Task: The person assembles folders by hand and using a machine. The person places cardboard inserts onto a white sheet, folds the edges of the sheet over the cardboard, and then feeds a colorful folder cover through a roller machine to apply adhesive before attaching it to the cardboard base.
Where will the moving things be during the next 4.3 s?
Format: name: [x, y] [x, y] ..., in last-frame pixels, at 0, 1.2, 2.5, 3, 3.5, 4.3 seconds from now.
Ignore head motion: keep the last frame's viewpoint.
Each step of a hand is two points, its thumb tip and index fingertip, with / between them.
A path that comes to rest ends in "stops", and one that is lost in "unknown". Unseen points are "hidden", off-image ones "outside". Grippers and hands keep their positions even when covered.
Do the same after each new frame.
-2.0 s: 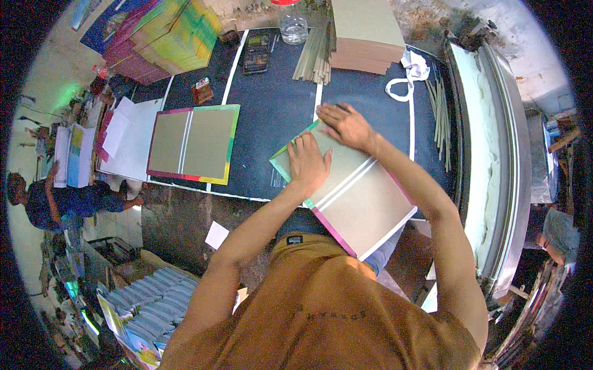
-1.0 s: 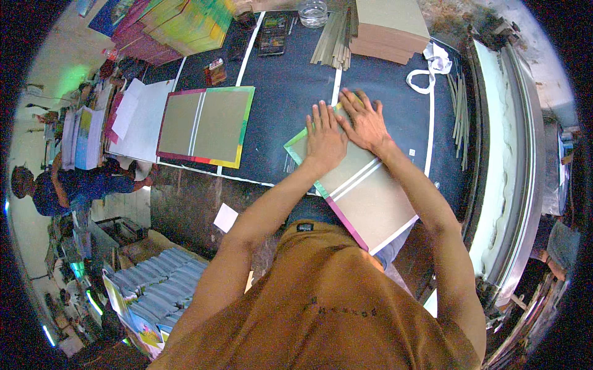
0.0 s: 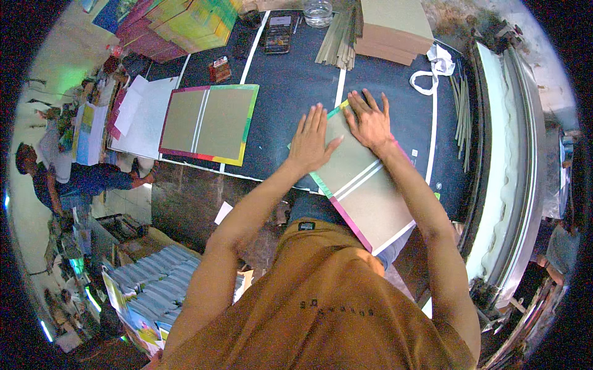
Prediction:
colorful folder cover with cardboard lining: [358, 179] [373, 164] [381, 161] [381, 163] [382, 180] [384, 184]
left hand: [339, 139]/[321, 110] [345, 140]/[324, 139] [332, 102]/[324, 97] [332, 102]/[327, 98] [316, 103]/[323, 113] [384, 140]/[375, 118]
right hand: [347, 113]/[350, 96] [361, 151]/[378, 127] [399, 109]/[410, 98] [402, 109]/[413, 98] [393, 120]/[414, 106] [390, 128]/[398, 112]

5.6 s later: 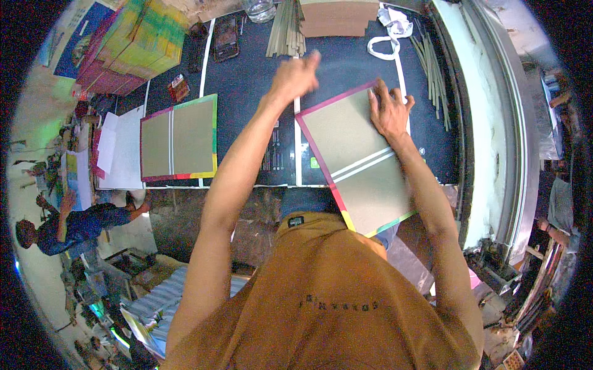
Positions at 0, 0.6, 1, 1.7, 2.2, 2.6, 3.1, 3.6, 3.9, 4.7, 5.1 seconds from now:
colorful folder cover with cardboard lining: [361, 163] [362, 163] [372, 161] [325, 125] [223, 132] [181, 139] [210, 115] stops
printed cover sheet with white back: [458, 280] [458, 280] [458, 280] [458, 280] [458, 280] [458, 280] [458, 280] [455, 277] [459, 268] [447, 282] [464, 276]
left hand: [318, 55]/[312, 77] [330, 83]/[311, 71] [309, 75]/[309, 70] [232, 107]/[255, 112] [163, 149]/[164, 148] [143, 122]/[148, 125] [349, 96]/[345, 103] [344, 96]/[336, 115] [343, 95]/[338, 110] [343, 103]/[335, 116] [343, 100]/[338, 108]
right hand: [370, 96]/[378, 79] [403, 137]/[409, 141] [397, 217]/[393, 215] [403, 137]/[412, 120] [290, 130]/[301, 138] [291, 165]/[291, 162] [430, 269]/[433, 267] [438, 265]/[454, 261] [436, 261]/[446, 266] [484, 290]/[483, 292] [443, 264]/[446, 262]

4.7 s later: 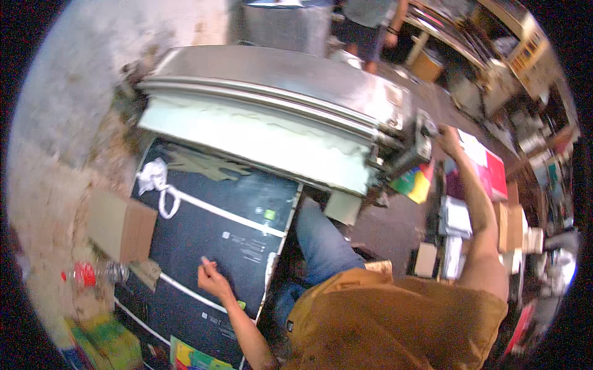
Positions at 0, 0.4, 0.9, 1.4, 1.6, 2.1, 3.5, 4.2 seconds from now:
printed cover sheet with white back: [413, 181] [413, 159] [328, 26] [292, 66] [271, 69] [264, 71] [161, 261] [208, 281]
left hand: [203, 260]/[213, 266] [200, 259]/[208, 261] [195, 269]/[209, 272] [188, 251]/[202, 253] [187, 169]/[195, 171] [243, 110]/[249, 115] [162, 337]/[159, 340] [119, 236]/[102, 233]
right hand: [434, 135]/[437, 135] [395, 179]/[395, 174] [352, 35]/[345, 30] [268, 61]/[277, 42] [261, 77]/[251, 58] [263, 80]/[249, 68] [195, 183]/[178, 182] [284, 233]/[257, 223]

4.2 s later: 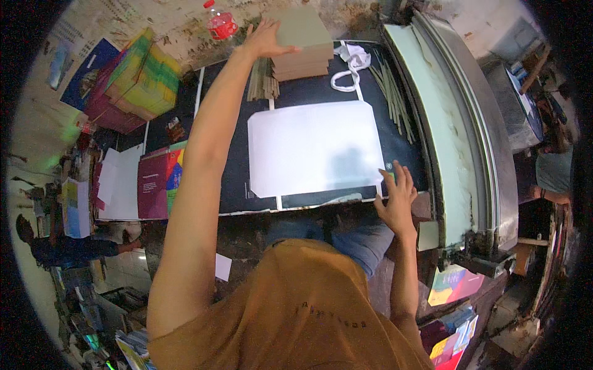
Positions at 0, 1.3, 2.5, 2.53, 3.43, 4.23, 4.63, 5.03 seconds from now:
grey-brown cardboard panel: [298, 29] [287, 147] stops
left hand: [289, 46]/[279, 28] [262, 163]/[258, 158] [259, 169]/[252, 163] [259, 169]/[252, 163] [257, 169]/[249, 161] [301, 157]/[295, 140] stops
right hand: [382, 199]/[383, 171] [310, 155]/[321, 145] [305, 160]/[316, 142] [305, 160]/[316, 142] [304, 163]/[315, 146] [345, 179]/[353, 156] stops

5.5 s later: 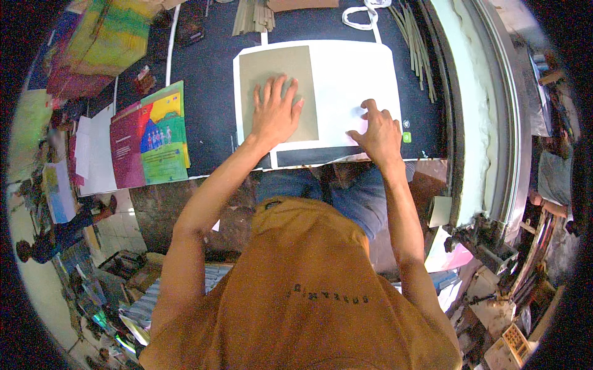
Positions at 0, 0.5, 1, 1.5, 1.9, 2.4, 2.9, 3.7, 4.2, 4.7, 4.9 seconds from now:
thin cardboard spine strip: hidden [243, 25] [224, 39] [346, 92] [387, 75] [375, 78] [321, 93] stops
left hand: [301, 102]/[294, 82] [235, 34]/[231, 33] [169, 32]/[152, 18] [291, 58]/[282, 44] [303, 96]/[285, 77] [299, 89]/[282, 77] [320, 88]/[316, 62] [321, 91]/[317, 63] stops
right hand: [354, 132]/[366, 107] [380, 157]/[401, 143] [392, 120]/[418, 94] [347, 139]/[344, 147] [376, 117]/[373, 123] [370, 120]/[366, 122] [323, 117]/[320, 127] [325, 130]/[323, 140] [347, 148]/[347, 145] [327, 158]/[327, 143] [328, 158]/[328, 144]

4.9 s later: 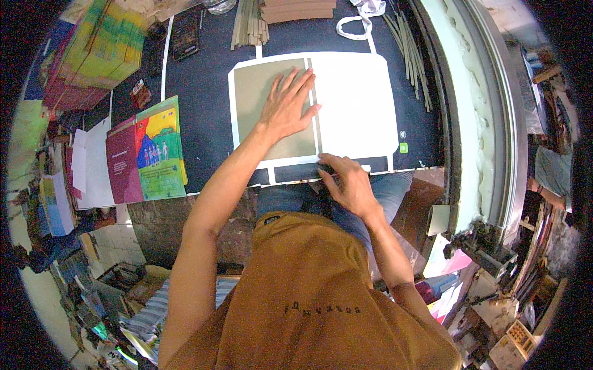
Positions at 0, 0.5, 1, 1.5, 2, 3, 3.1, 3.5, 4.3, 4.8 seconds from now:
grey-brown cardboard panel: hidden hidden hidden hidden hidden outside outside [366, 92] [351, 102] [351, 102]
right hand: [325, 172]/[324, 158] [325, 172]/[326, 157] [329, 167]/[330, 155] [326, 167]/[325, 154] [344, 179]/[344, 167] [435, 88]/[460, 67] [439, 73]/[470, 55] [397, 82]/[408, 79] [376, 92]/[388, 90] [371, 95]/[388, 84]

